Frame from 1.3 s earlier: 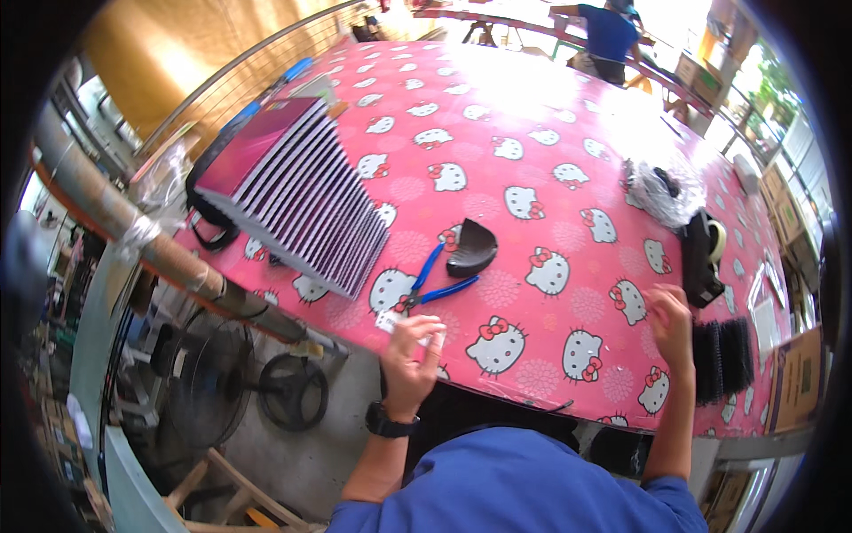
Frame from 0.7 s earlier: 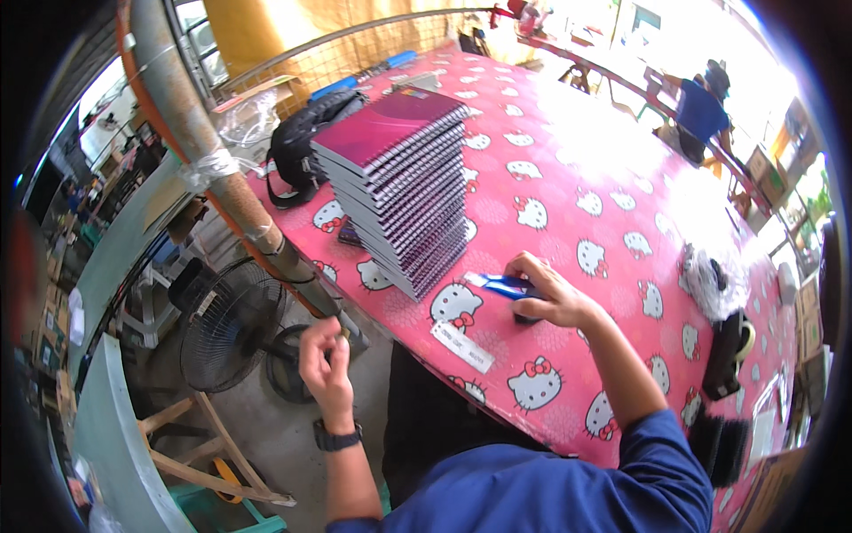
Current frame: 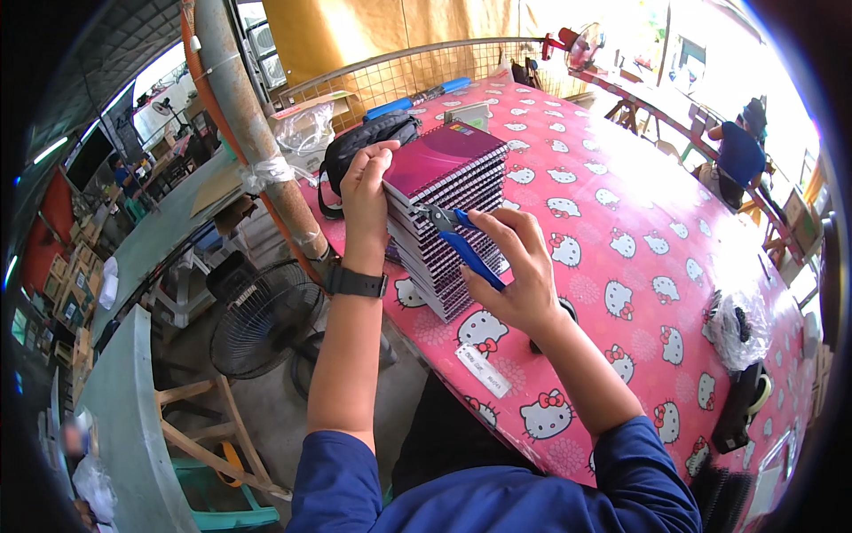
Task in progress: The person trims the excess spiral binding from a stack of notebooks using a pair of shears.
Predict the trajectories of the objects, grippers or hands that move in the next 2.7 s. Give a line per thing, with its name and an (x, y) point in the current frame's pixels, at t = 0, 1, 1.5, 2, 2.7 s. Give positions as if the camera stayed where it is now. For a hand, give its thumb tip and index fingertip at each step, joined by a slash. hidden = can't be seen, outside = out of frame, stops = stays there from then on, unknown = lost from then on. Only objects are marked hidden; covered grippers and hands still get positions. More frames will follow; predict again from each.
blue-handled cutting shears: (455, 233) (462, 258) (462, 268) (447, 245) (440, 253)
left hand: (385, 152)/(397, 146) (473, 192)/(434, 120) (467, 193)/(433, 120) (463, 190)/(434, 122) (459, 189)/(435, 116)
right hand: (470, 272)/(476, 216) (468, 298)/(479, 241) (464, 307)/(479, 250) (457, 281)/(470, 225) (454, 289)/(460, 235)

